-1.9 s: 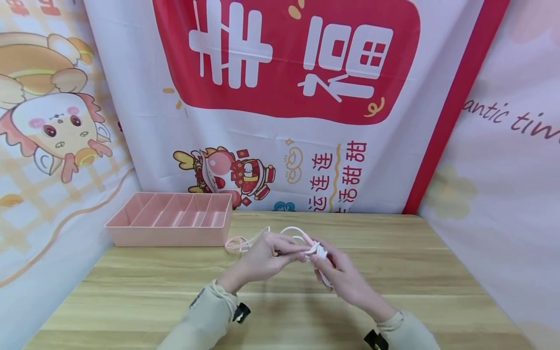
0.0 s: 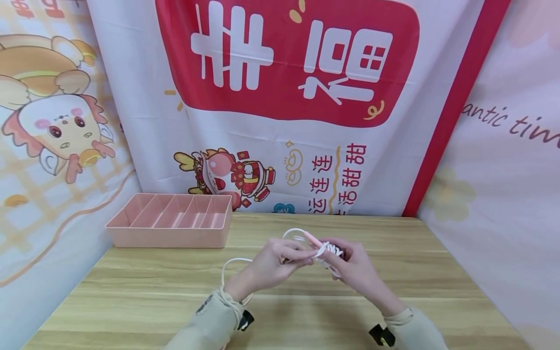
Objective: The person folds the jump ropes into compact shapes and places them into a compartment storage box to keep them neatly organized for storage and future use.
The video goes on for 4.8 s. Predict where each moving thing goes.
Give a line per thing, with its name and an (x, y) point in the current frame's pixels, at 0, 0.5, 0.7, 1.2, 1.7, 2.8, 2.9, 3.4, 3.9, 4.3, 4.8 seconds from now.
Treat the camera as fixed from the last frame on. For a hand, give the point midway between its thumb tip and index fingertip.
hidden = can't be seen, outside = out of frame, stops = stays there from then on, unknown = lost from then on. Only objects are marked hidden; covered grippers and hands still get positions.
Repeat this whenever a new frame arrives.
pink and white jump rope: (329, 253) (329, 255) (329, 255) (329, 255) (333, 255) (333, 258) (333, 258) (328, 264) (324, 269) (323, 273) (321, 279)
left hand: (310, 259) (315, 263) (314, 264) (315, 259) (315, 260) (297, 256) (296, 256) (292, 253) (291, 248) (292, 249) (296, 259)
right hand: (314, 247) (311, 251) (310, 250) (314, 243) (316, 243) (316, 249) (314, 251) (312, 257) (306, 261) (306, 258) (300, 273)

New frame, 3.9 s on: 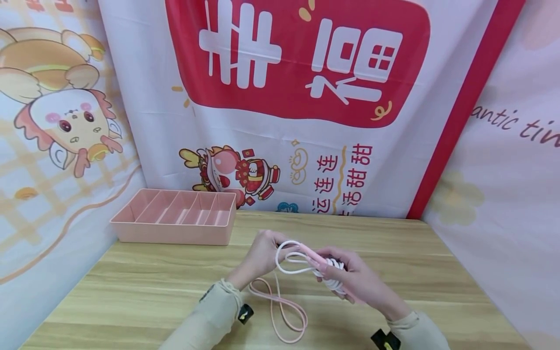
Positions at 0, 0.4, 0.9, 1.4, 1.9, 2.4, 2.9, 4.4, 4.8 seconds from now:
pink and white jump rope: (330, 269) (328, 274) (327, 280) (326, 269) (334, 255) (334, 256) (335, 258) (342, 260) (341, 262)
left hand: (297, 248) (297, 249) (302, 259) (309, 255) (313, 247) (317, 253) (319, 262) (303, 260) (297, 252)
right hand: (311, 261) (311, 258) (305, 274) (305, 265) (315, 248) (318, 244) (320, 247) (324, 252) (321, 253)

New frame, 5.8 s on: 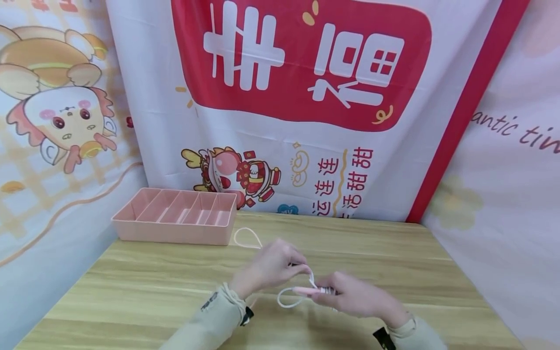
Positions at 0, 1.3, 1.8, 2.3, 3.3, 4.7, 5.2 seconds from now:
pink and white jump rope: (322, 291) (336, 254) (335, 256) (339, 258) (344, 260) (344, 261) (337, 270)
left hand: (306, 272) (317, 257) (320, 264) (321, 266) (315, 271) (312, 277) (303, 272)
right hand: (309, 299) (319, 252) (319, 254) (320, 252) (326, 248) (328, 248) (322, 261)

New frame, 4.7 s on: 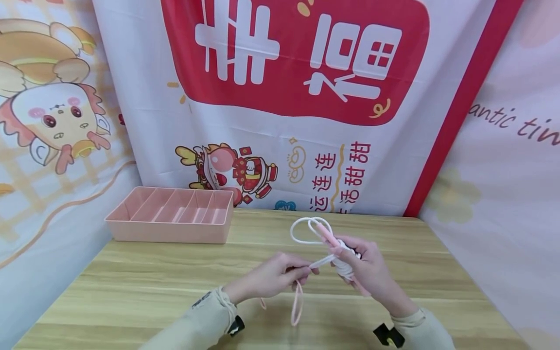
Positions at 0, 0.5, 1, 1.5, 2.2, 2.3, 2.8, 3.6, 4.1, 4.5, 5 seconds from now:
pink and white jump rope: (342, 257) (335, 266) (330, 277) (323, 281) (325, 265) (327, 263) (329, 261) (335, 255) (332, 260) (336, 259) (333, 263)
left hand: (310, 274) (301, 268) (290, 257) (300, 250) (304, 253) (306, 253) (310, 256) (318, 258) (312, 270) (319, 268) (321, 269)
right hand: (325, 245) (320, 258) (310, 268) (302, 268) (308, 260) (309, 259) (310, 255) (319, 243) (313, 251) stops

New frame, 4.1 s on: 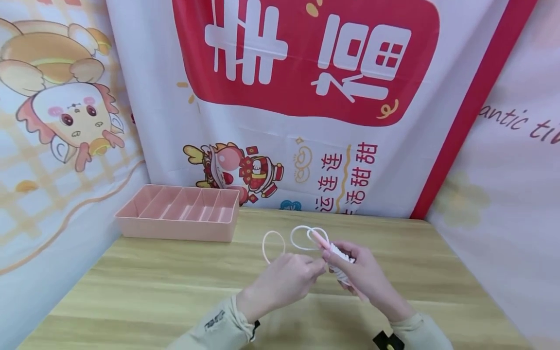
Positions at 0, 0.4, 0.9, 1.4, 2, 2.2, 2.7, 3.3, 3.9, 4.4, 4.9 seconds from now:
pink and white jump rope: (338, 260) (342, 259) (338, 263) (339, 272) (348, 266) (345, 271) (341, 277) (331, 293) (323, 282) (338, 260) (341, 264)
left hand: (317, 269) (324, 267) (327, 269) (324, 281) (313, 273) (308, 270) (296, 265) (302, 268) (305, 270) (320, 262) (323, 266)
right hand: (319, 251) (324, 247) (322, 248) (321, 262) (329, 254) (327, 260) (324, 270) (314, 294) (306, 282) (320, 252) (323, 253)

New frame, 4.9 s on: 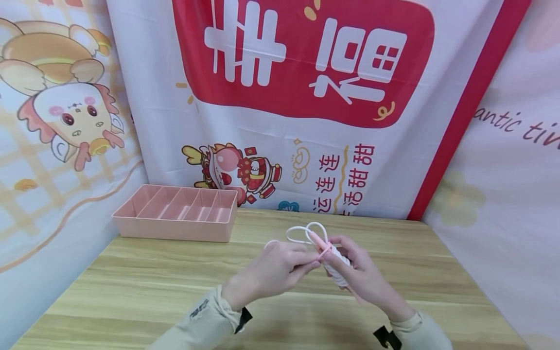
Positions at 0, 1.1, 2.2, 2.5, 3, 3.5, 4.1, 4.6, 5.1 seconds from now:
pink and white jump rope: (336, 262) (336, 272) (345, 263) (344, 267) (344, 275) (337, 284) (326, 294) (324, 284) (331, 264)
left hand: (318, 264) (317, 279) (307, 270) (306, 269) (297, 271) (295, 264) (307, 268) (318, 271) (316, 252)
right hand: (319, 251) (316, 269) (328, 252) (327, 257) (328, 266) (319, 283) (312, 303) (307, 286) (312, 264)

